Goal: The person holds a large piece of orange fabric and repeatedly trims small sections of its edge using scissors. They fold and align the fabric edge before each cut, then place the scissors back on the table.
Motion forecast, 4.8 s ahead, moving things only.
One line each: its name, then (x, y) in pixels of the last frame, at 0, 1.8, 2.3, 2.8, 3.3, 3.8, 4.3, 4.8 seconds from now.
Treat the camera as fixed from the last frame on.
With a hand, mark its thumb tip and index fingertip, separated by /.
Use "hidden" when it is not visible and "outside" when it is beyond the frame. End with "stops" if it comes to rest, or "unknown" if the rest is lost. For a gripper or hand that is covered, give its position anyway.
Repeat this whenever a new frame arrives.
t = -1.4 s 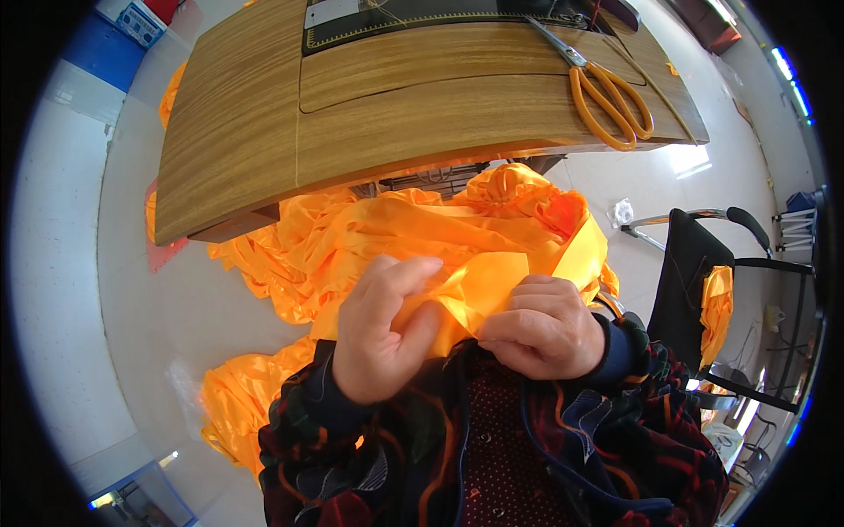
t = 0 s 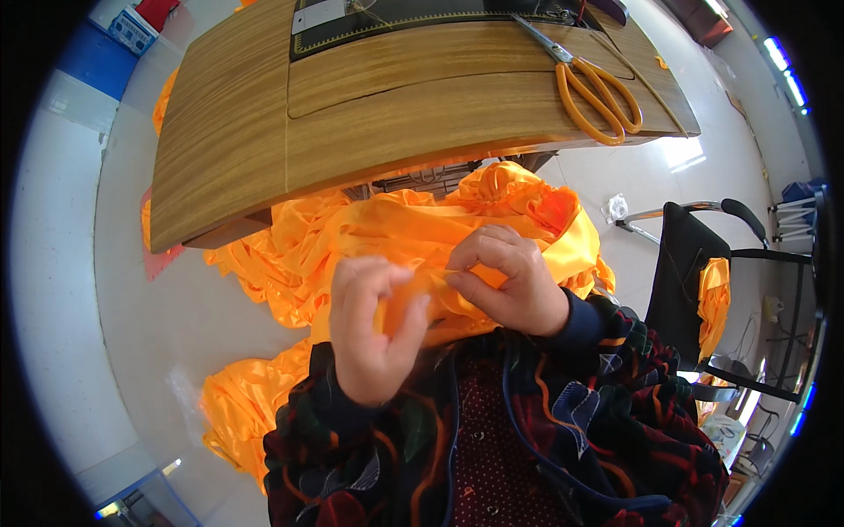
large orange satin fabric: (429, 241) (416, 250) (415, 252) (415, 252) (415, 254) stops
left hand: (424, 295)/(410, 277) (428, 312)/(422, 293) unknown
right hand: (451, 282)/(456, 271) (457, 299)/(447, 281) (466, 293)/(467, 281) (483, 276)/(487, 272) (558, 227)/(549, 231) (602, 187)/(601, 156) (463, 308)/(455, 301) (467, 312)/(455, 303)

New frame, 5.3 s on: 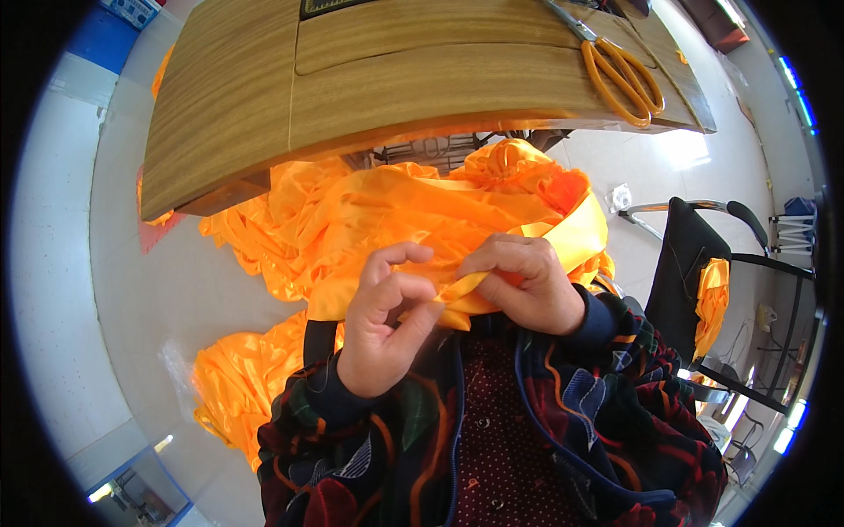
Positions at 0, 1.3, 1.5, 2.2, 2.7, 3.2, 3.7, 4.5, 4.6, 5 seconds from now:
large orange satin fabric: (422, 228) (394, 228) (395, 228) (396, 228) (396, 228) (397, 229) (395, 230) (400, 227) stops
orange-handled scissors: (603, 55) (529, 339) (529, 329) (527, 327) (527, 328) (520, 325) (587, 68) (591, 57) stops
left hand: (432, 306)/(428, 302) (417, 285)/(407, 281) (419, 285)/(408, 280) (424, 287)/(410, 281) (423, 288)/(409, 282) (427, 289)/(416, 283) (420, 296)/(412, 286) (423, 296)/(418, 287) (421, 297)/(415, 289) (416, 306)/(412, 301)
right hand: (475, 286)/(461, 272) (545, 386)/(505, 317) (538, 373)/(507, 312) (535, 368)/(504, 311) (535, 367)/(503, 311) (530, 358)/(495, 301) (590, 95)/(591, 47) (453, 282)/(458, 269) (459, 271)/(467, 264) (476, 239)/(482, 241)

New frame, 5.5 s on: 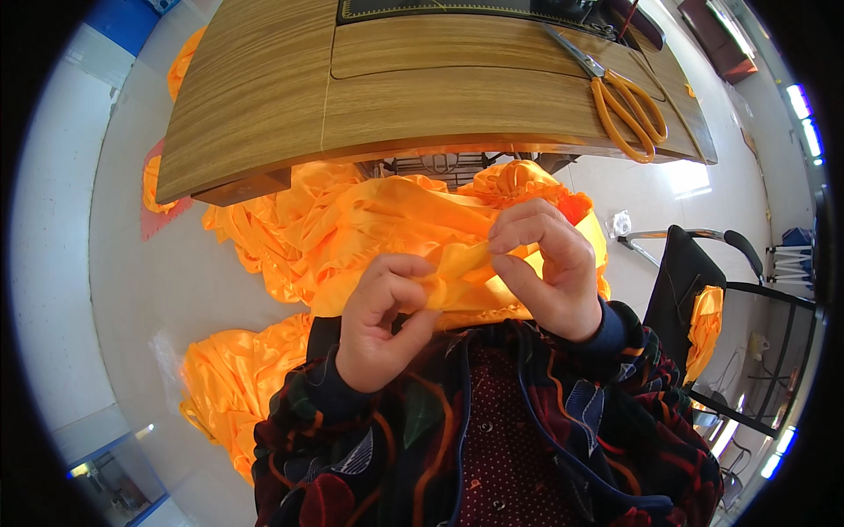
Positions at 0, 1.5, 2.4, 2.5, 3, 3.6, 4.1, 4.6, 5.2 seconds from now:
large orange satin fabric: (422, 238) (419, 239) (414, 241) (415, 240) (416, 240) (415, 245) (430, 241) (458, 239) (418, 243)
orange-handled scissors: (609, 90) (609, 90) (609, 90) (609, 90) (609, 90) (609, 90) (609, 90) (609, 90) (612, 116)
left hand: (435, 314)/(424, 307) (440, 314)/(435, 304) (436, 296)/(441, 287) (433, 295)/(438, 288) (435, 297)/(438, 287) (397, 297)/(395, 293) (416, 328)/(415, 318) (408, 300)/(410, 301) (405, 277)/(412, 274)
right hand: (499, 261)/(499, 250) (483, 273)/(480, 259) (464, 283)/(469, 275) (466, 281)/(471, 274) (464, 285)/(469, 279) (498, 290)/(499, 296) (535, 260)/(534, 271) (597, 230)/(593, 214) (649, 166)/(640, 116)

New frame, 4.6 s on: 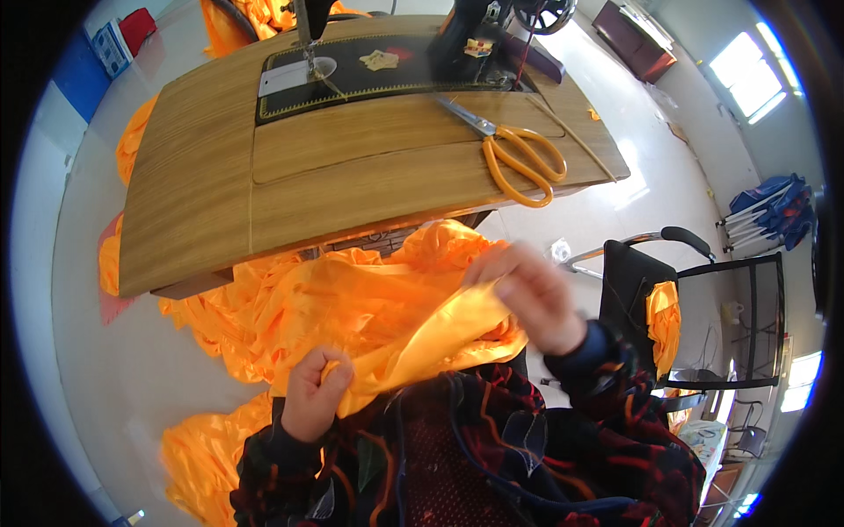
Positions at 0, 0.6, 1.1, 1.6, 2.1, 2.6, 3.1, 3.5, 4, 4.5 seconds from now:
large orange satin fabric: (376, 314) (347, 320) (345, 319) stops
orange-handled scissors: (504, 145) (511, 167) (468, 345) (453, 388) (449, 387) (447, 385) (476, 288) (477, 137) stops
left hand: (348, 370)/(350, 370) (342, 351)/(347, 347) (343, 353)/(348, 347) (338, 352)/(344, 345) (339, 352)/(345, 341) (340, 351)/(346, 338) (338, 352)/(340, 332) (338, 357)/(343, 340) (344, 369)/(351, 343) (335, 371)/(336, 356)
right hand: (494, 284)/(488, 271) (556, 202)/(539, 159) (478, 415)/(461, 381) (486, 428)/(463, 405) (476, 424)/(466, 410) (466, 415)/(466, 408) (471, 336)/(479, 294) (499, 160)/(507, 131) (385, 364)/(379, 349) (426, 341)/(410, 333)

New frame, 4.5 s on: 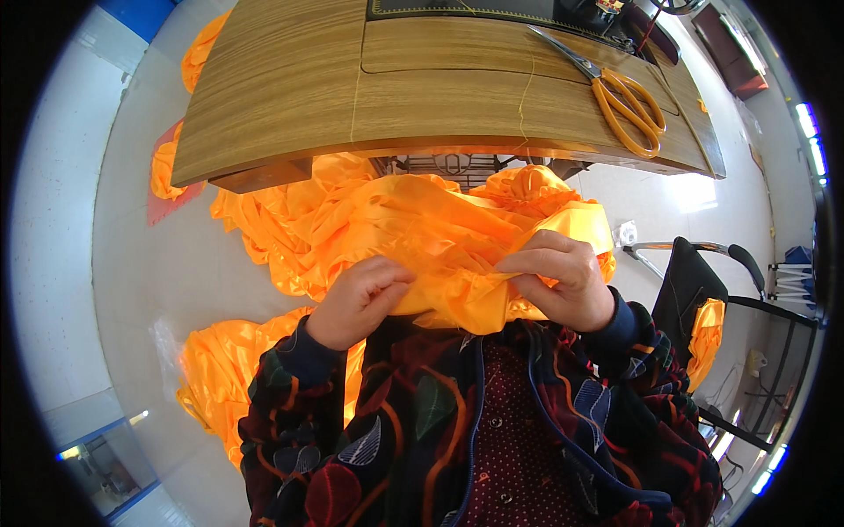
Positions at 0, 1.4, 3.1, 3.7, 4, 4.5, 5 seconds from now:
large orange satin fabric: (425, 240) (442, 240) (436, 245) stops
left hand: (404, 294)/(408, 279) (418, 299)/(408, 281) (382, 299)/(388, 298) (424, 304)/(415, 288) (408, 292)/(404, 285) (398, 296)/(390, 293) (400, 302)/(390, 306)
right hand: (517, 280)/(505, 268) (583, 248)/(583, 238) (553, 256)/(551, 232) (446, 295)/(442, 286) (452, 278)/(445, 264) (456, 280)/(455, 274) (469, 278)/(473, 277)

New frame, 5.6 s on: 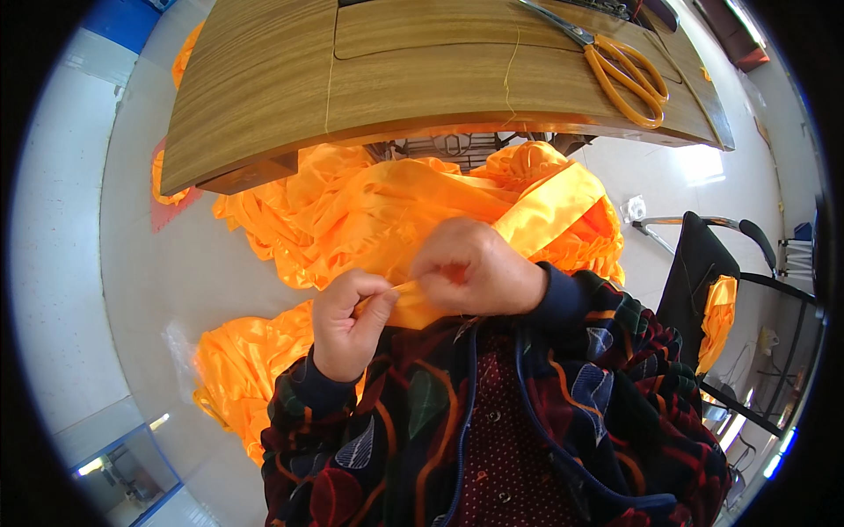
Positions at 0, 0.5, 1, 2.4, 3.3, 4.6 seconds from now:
left hand: (389, 291)/(381, 295) (390, 294)/(381, 299) (369, 291)/(357, 290) (403, 304)/(395, 303) (364, 292)/(354, 294) (371, 315)/(363, 311)
right hand: (429, 280)/(429, 275) (425, 286)/(428, 281) (482, 251)/(472, 233) (430, 306)/(424, 299) (470, 276)/(466, 265) (467, 267)/(467, 255)

